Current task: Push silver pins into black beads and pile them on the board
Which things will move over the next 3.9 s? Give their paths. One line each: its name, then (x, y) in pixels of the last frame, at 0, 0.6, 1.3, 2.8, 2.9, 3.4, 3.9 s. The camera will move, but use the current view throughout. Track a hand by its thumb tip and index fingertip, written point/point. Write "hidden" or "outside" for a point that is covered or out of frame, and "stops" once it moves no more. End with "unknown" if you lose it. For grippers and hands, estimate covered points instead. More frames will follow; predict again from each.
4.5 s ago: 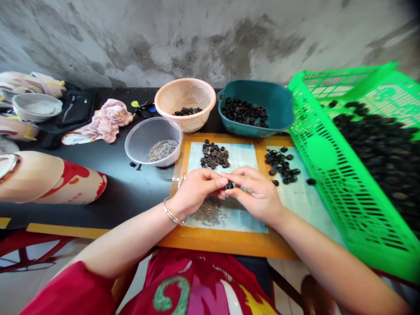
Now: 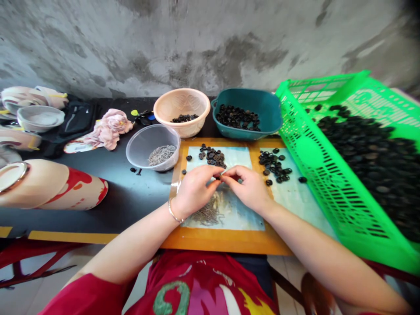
black bead: hidden (270, 182) (264, 180) (230, 180) (230, 180) (227, 183) (226, 186)
left hand: (219, 179)/(224, 171) (219, 179)/(222, 174) (224, 179)/(221, 171) (229, 184)/(225, 177) (229, 183)/(226, 177) (228, 183)/(226, 178) (228, 184)/(226, 183)
right hand: (223, 176)/(223, 178) (224, 176)/(226, 181) (265, 183)/(265, 181) (229, 184)/(232, 178) (228, 184)/(232, 179) (224, 188)/(229, 182) (223, 191)/(228, 186)

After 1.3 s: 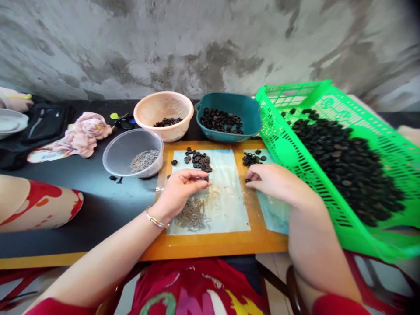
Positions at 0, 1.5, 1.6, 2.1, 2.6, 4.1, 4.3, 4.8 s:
black bead: (248, 181) (214, 184) (213, 184) (211, 187) (209, 191) (208, 196) stops
left hand: (209, 183)/(206, 175) (213, 188)/(210, 181) (213, 187)/(210, 181) (212, 187)/(211, 181) (212, 188)/(210, 187) (211, 188)/(208, 196) stops
right hand: (250, 184)/(249, 182) (213, 188)/(216, 181) (213, 188)/(216, 182) (209, 192)/(213, 186) (207, 196)/(213, 190) (206, 205)/(202, 192) stops

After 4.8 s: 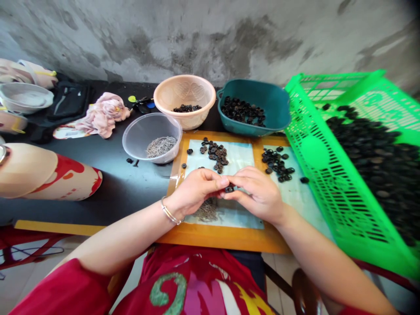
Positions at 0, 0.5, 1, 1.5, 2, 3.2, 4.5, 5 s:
black bead: (229, 188) (231, 186) (232, 184) (237, 183) (239, 187) (237, 185) (246, 190) (255, 185)
left hand: (232, 181)/(226, 189) (232, 183)/(229, 188) (234, 181)/(235, 185) (239, 188)/(243, 179) (242, 200)/(242, 173) (238, 182)/(238, 187) (234, 181)/(233, 183) (236, 184)/(235, 185)
right hand: (225, 198)/(220, 183) (228, 196)/(221, 175) (230, 190)/(223, 175) (234, 187)/(228, 181) (235, 191)/(232, 185) (230, 193)/(229, 179) (238, 194)/(235, 185) (247, 191)/(243, 178)

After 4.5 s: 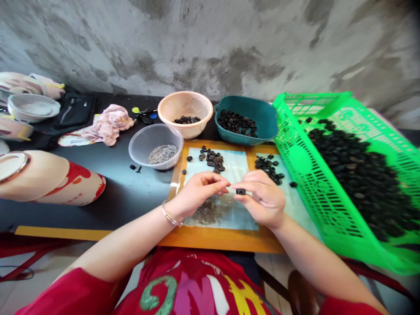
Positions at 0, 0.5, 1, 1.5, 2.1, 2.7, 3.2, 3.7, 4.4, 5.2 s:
black bead: (241, 192) (248, 186) (237, 189) (231, 191) (229, 188) (229, 191) (228, 181) hidden hidden hidden
small dark disc: (200, 176) (200, 176) (200, 176) (200, 176) (200, 176) (200, 176) (200, 176) (200, 176) (202, 179) (208, 181)
silver pin: hidden hidden hidden hidden hidden hidden hidden hidden (212, 199) (219, 180)
left hand: (230, 184)/(229, 186) (233, 187)/(232, 188) (234, 193)/(237, 193) (230, 190)/(231, 193) (230, 188)/(230, 191) (229, 191)/(229, 194) (227, 180)/(226, 186) (206, 160)/(207, 159) (201, 182)/(209, 178) (210, 182)/(213, 180)
right hand: (234, 195)/(231, 187) (242, 192)/(238, 181) (232, 194)/(228, 184) (236, 192)/(225, 184) (230, 188)/(228, 185) (230, 189)/(228, 189) (223, 189)/(220, 175) unknown

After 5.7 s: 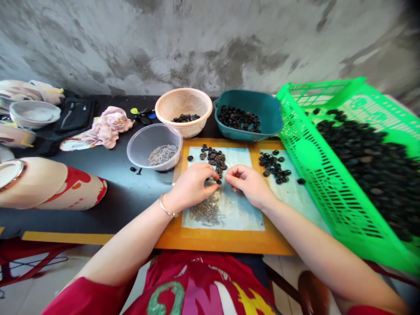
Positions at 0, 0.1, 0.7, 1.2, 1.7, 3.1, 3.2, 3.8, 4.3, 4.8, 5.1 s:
small dark disc: (219, 181) (222, 184) (221, 179) (224, 179) (222, 176) (225, 179) (226, 180) (228, 186) stops
left hand: (219, 185)/(219, 182) (221, 187)/(221, 183) (223, 184)/(222, 179) (223, 183)/(223, 179) (226, 182)/(221, 175) (228, 185)/(224, 179) (228, 185)/(225, 179) (229, 190)/(230, 185) stops
right hand: (223, 177)/(228, 180) (222, 177)/(227, 180) (224, 178)/(228, 181) (226, 180)/(225, 181) (247, 174)/(242, 164) (231, 183)/(229, 174) (231, 184)/(229, 176) (235, 192)/(233, 183) stops

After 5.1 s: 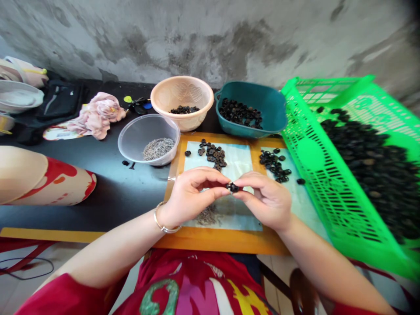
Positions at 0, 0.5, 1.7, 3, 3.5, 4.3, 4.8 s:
black bead: (234, 187) (232, 190) (232, 197) (234, 190) (232, 190) (268, 168) hidden
left hand: (231, 192)/(230, 184) (232, 191)/(229, 186) (232, 195)/(228, 192) (238, 206)/(237, 176) (233, 198)/(237, 184) (215, 167)/(213, 164) (186, 184)/(190, 176)
right hand: (234, 193)/(233, 186) (231, 196)/(233, 188) (229, 204)/(220, 184) (232, 195)/(225, 187) (230, 194)/(226, 192) (261, 170)/(258, 167) (393, 138)/(377, 126)

